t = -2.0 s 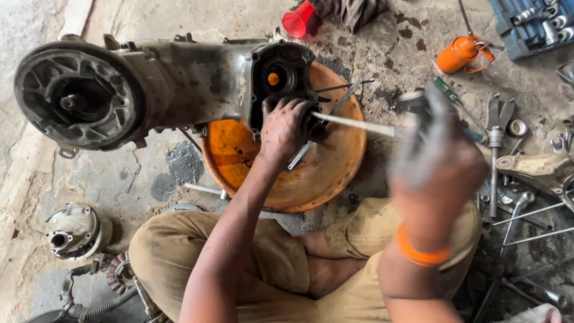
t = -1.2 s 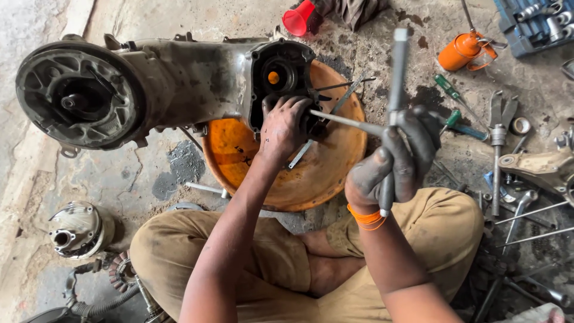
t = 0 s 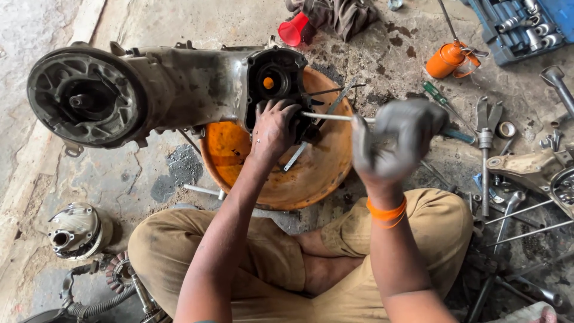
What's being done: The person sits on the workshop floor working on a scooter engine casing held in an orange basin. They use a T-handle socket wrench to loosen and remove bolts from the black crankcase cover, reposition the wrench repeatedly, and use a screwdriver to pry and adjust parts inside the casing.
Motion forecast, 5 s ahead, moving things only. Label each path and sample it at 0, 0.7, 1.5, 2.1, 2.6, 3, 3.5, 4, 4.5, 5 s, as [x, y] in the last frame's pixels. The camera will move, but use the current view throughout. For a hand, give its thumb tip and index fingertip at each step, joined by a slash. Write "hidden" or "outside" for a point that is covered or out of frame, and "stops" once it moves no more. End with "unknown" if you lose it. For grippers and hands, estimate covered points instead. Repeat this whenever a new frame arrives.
T-handle socket wrench: [375, 121] [396, 128] [395, 143] [386, 137] [355, 159] [348, 152] [360, 144] [398, 140] [393, 132] [393, 117]
left hand: [297, 121]/[299, 106] [305, 124]/[310, 105] [312, 124]/[316, 112] [306, 123]/[306, 117] [304, 119]/[303, 125] [312, 117]/[303, 129] [307, 117]/[299, 116] [319, 131]/[321, 115] [313, 126]/[318, 111] [321, 127]/[319, 105]
right hand: [358, 112]/[384, 107] [431, 113]/[418, 104] [428, 115]/[400, 124] [421, 121]/[384, 127] [355, 144]/[368, 137] [332, 143]/[375, 147] [419, 147]/[377, 139] [439, 115]/[404, 125] [425, 111]/[394, 117] [398, 115]/[405, 94]

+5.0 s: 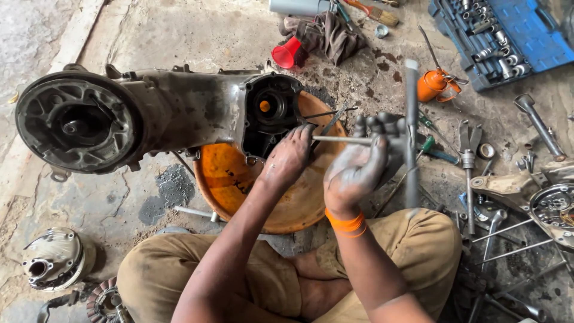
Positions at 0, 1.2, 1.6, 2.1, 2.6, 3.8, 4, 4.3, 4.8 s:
T-handle socket wrench: [380, 142] [379, 146] [384, 146] [389, 138] [375, 138] [406, 138] [376, 137] [365, 137] [367, 135]
left hand: [311, 147]/[309, 126] [299, 144]/[301, 138] [305, 146]/[305, 136] [295, 145]/[300, 128] [297, 142]/[306, 122] [255, 110]/[254, 94] [269, 128]/[267, 119] [273, 137]/[275, 129] [274, 140]/[277, 132]
right hand: [385, 140]/[391, 121] [370, 111]/[381, 99] [351, 112]/[356, 105] [353, 109]/[363, 105] [366, 108]/[368, 107] [417, 101]/[413, 109] [364, 110]/[368, 115] [341, 118]/[345, 120] [342, 117]/[346, 120]

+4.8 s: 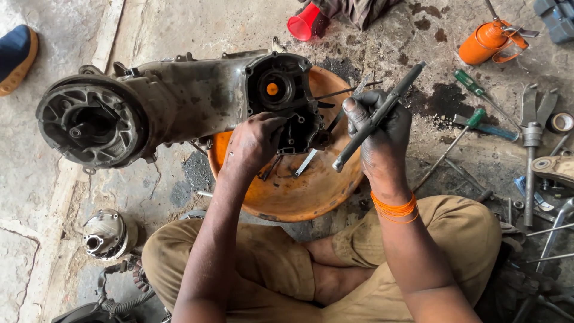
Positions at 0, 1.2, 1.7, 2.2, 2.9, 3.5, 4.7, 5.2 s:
T-handle socket wrench: [377, 124] [368, 124] [366, 124] [367, 123] [365, 123] [361, 124] [353, 123] [405, 168]
left hand: [281, 128]/[285, 119] [287, 140]/[292, 130] [283, 133]/[290, 127] [277, 141]/[291, 130] [280, 134]/[289, 129] [280, 134]/[293, 119] [280, 131]/[284, 127] [285, 134]/[289, 121]
right hand: [346, 103]/[352, 106] [343, 106]/[348, 110] [338, 106]/[344, 110] [338, 106]/[342, 110] [336, 106]/[341, 112] [331, 108]/[337, 115] [331, 112]/[344, 102] [490, 170]/[458, 137]

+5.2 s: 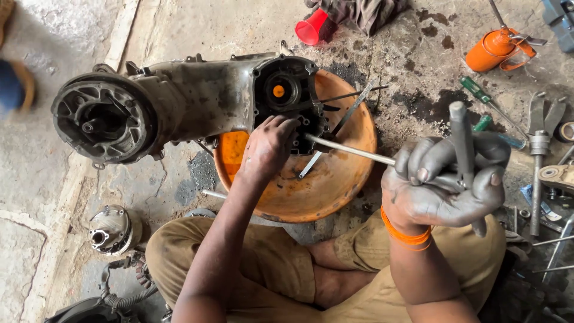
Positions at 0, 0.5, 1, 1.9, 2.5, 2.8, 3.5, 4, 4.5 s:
T-handle socket wrench: [414, 169] [400, 164] [386, 159] [346, 165] [340, 151] [355, 158] [337, 149] [345, 151] [356, 155]
left hand: [292, 133]/[297, 121] [297, 140]/[304, 130] [302, 138]/[297, 132] [353, 167]/[353, 137] [373, 175]/[369, 161] [376, 181]/[370, 169] [362, 162]/[353, 157] [364, 158]/[355, 158] [366, 157]/[360, 157]
right hand: [500, 172]/[468, 139] [481, 171]/[448, 140] [438, 168]/[399, 183] [369, 150]/[389, 167] [443, 193]/[452, 173] [546, 221]/[559, 195] [485, 245]/[516, 212] [465, 262]/[497, 204] [482, 283]/[491, 249]

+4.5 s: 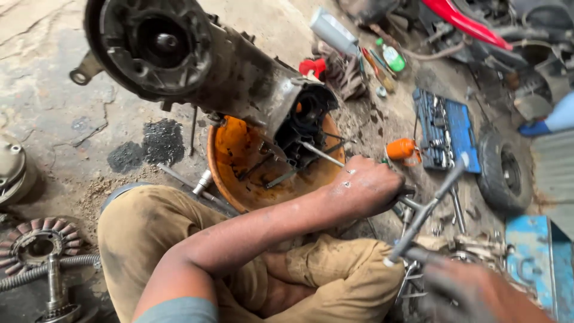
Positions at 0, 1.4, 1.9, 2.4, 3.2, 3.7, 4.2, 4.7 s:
T-handle socket wrench: [381, 188] [375, 187] [384, 178] [381, 166] [345, 174] [420, 192] [388, 186] [402, 192]
left hand: [392, 191]/[382, 190] [397, 192]/[382, 190] [388, 183]/[380, 178] [344, 163]/[346, 157] [301, 152]/[309, 135] [298, 155]/[305, 138] [293, 154]/[301, 132] [309, 157]/[316, 139]
right hand: [441, 277]/[438, 260] [417, 241]/[430, 210] [426, 215]/[436, 193] [414, 182]/[432, 170] [354, 183]/[352, 192] [415, 219]/[405, 194] [391, 194]/[382, 181] [414, 169]/[424, 164]

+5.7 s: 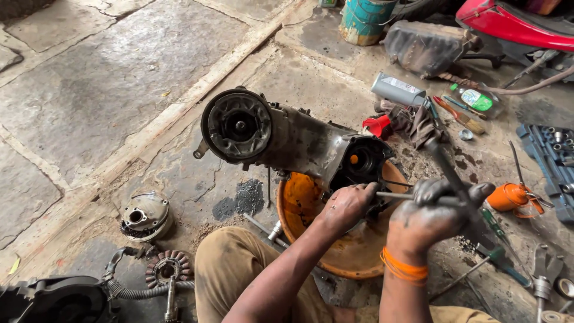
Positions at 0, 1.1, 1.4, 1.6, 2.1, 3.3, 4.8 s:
T-handle socket wrench: [435, 199] [441, 204] [434, 216] [438, 215] [437, 207] [450, 202] [484, 237]
left hand: [370, 200]/[373, 189] [366, 198]/[362, 194] [360, 193]/[361, 186] [361, 198]/[364, 194] [367, 202]/[374, 184] [363, 200]/[365, 194] [360, 198]/[355, 194]
right hand: [486, 202]/[437, 203] [474, 183]/[436, 195] [477, 202]/[434, 207] [482, 207]/[442, 202] [486, 206]/[441, 201] [491, 196]/[447, 196] [529, 227]/[480, 234]

